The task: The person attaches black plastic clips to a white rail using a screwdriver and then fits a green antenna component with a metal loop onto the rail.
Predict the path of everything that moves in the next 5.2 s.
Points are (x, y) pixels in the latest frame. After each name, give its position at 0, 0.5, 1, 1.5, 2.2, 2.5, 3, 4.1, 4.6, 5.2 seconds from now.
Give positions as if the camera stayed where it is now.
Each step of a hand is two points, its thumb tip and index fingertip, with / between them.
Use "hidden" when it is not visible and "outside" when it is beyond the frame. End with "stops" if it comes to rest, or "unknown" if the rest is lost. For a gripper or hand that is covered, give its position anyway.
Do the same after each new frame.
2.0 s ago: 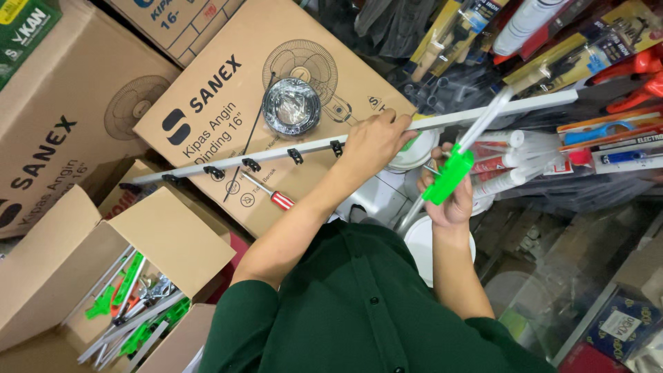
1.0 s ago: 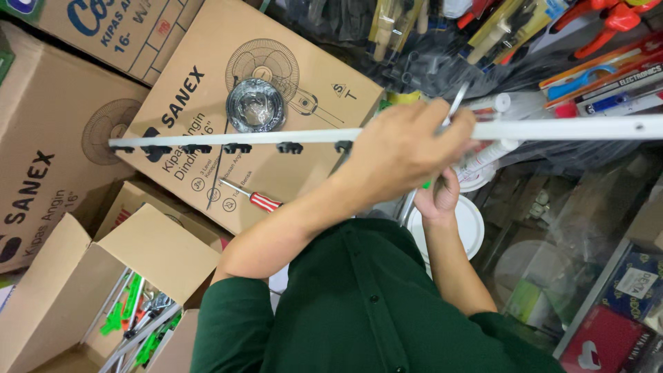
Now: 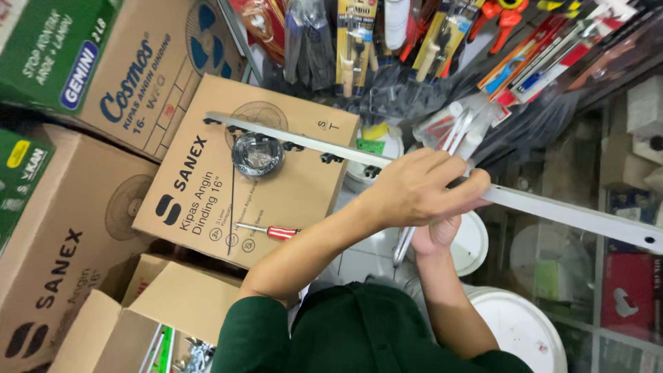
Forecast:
long white metal rail with black clips: (383, 163) (442, 138) (394, 174) (347, 209) (319, 200) (319, 199) (320, 199) (416, 219) (419, 223) (389, 211)
green antenna component with metal loop: (435, 184) (486, 207) (491, 227) (459, 249) (389, 241) (381, 236) (377, 237) (395, 239) (390, 239) (380, 235)
left hand: (479, 199)/(481, 181) (580, 136)/(582, 104) (439, 58)/(423, 91) (274, 142)/(272, 161) (347, 236)/(343, 213) (355, 240)/(353, 226) (354, 244)/(352, 227) (379, 251)/(371, 241) (367, 251)/(363, 244) (359, 243)/(354, 242)
right hand: (456, 189)/(440, 163) (504, 212)/(483, 180) (516, 232)/(487, 196) (482, 260)/(452, 229) (411, 245)/(388, 214) (401, 240)/(379, 220) (397, 239)/(374, 222) (417, 228)/(380, 219) (408, 230)/(375, 221) (394, 222)/(366, 225)

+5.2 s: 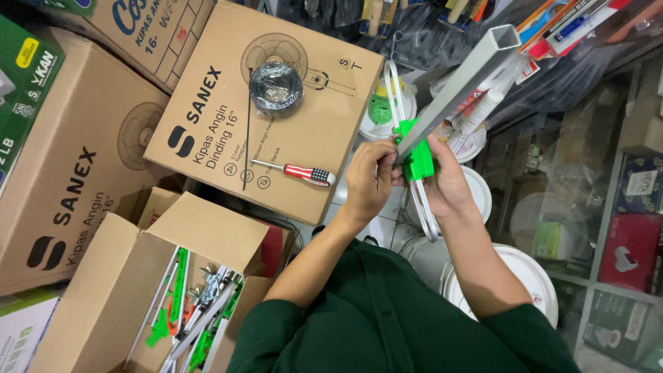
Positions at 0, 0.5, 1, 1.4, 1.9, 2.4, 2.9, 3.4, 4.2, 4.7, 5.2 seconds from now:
long white metal rail with black clips: (433, 116) (450, 130) (462, 161) (466, 169) (465, 188) (473, 199) (473, 193) (475, 183) (480, 184) (425, 108) (435, 119)
green antenna component with metal loop: (414, 150) (424, 158) (429, 171) (432, 169) (433, 177) (439, 187) (436, 182) (432, 169) (431, 178) (406, 132) (405, 147)
small metal nut: hidden hidden hidden hidden hidden hidden hidden hidden hidden (520, 164) (419, 162)
left hand: (394, 152)/(390, 149) (405, 164)/(402, 158) (412, 182)/(411, 174) (421, 183)/(417, 169) (425, 193)/(426, 175) (430, 201)/(433, 187) (429, 195)/(432, 179) (425, 183)/(403, 143) (425, 198)/(424, 153) (406, 153)/(389, 133) (410, 166)/(390, 140)
right hand: (432, 135)/(399, 139) (438, 142)/(407, 143) (444, 152)/(415, 159) (443, 156)/(417, 155) (443, 165)/(418, 162) (449, 175)/(424, 174) (452, 167)/(421, 165) (453, 156)/(425, 155) (461, 156)/(421, 165) (516, 164)/(529, 160) (419, 168)/(426, 165)

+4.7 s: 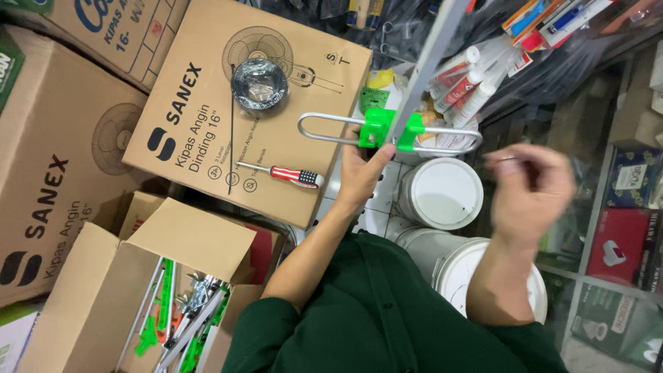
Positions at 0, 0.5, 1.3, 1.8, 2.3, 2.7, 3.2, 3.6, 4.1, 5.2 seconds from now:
long white metal rail with black clips: (408, 104) (418, 116) (412, 115) (420, 113) (418, 114) (419, 115) stops
green antenna component with metal loop: (391, 130) (389, 145) (381, 144) (378, 146) (378, 148) stops
small metal nut: (504, 159) (404, 161) (394, 159) (397, 156) stops
left hand: (391, 150)/(373, 130) (396, 164)/(375, 138) (391, 166)/(366, 140) (392, 165)/(368, 141) (392, 161)/(367, 143) (391, 162)/(367, 145) stops
right hand: (501, 159)/(513, 155) (404, 166)/(411, 163) (393, 161)/(404, 155) (398, 160)/(407, 156) (400, 161)/(407, 156) (398, 163)/(406, 156) (401, 161)/(408, 157) stops

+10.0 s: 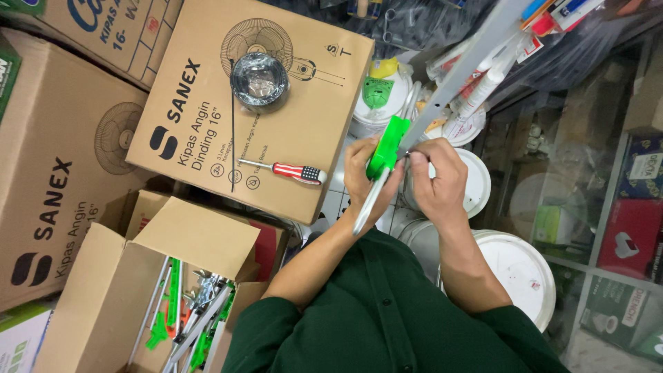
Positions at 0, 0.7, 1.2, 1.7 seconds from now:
long white metal rail with black clips: (431, 109) (445, 110) (440, 114) (409, 124)
green antenna component with metal loop: (388, 147) (401, 150) (404, 152) (389, 162)
left hand: (401, 159)/(376, 143) (410, 166)/(389, 145) (411, 168)/(393, 142) (403, 174)/(381, 156)
right hand: (415, 153)/(416, 151) (420, 155)/(428, 155) (428, 154)/(428, 157) (413, 163)/(417, 157)

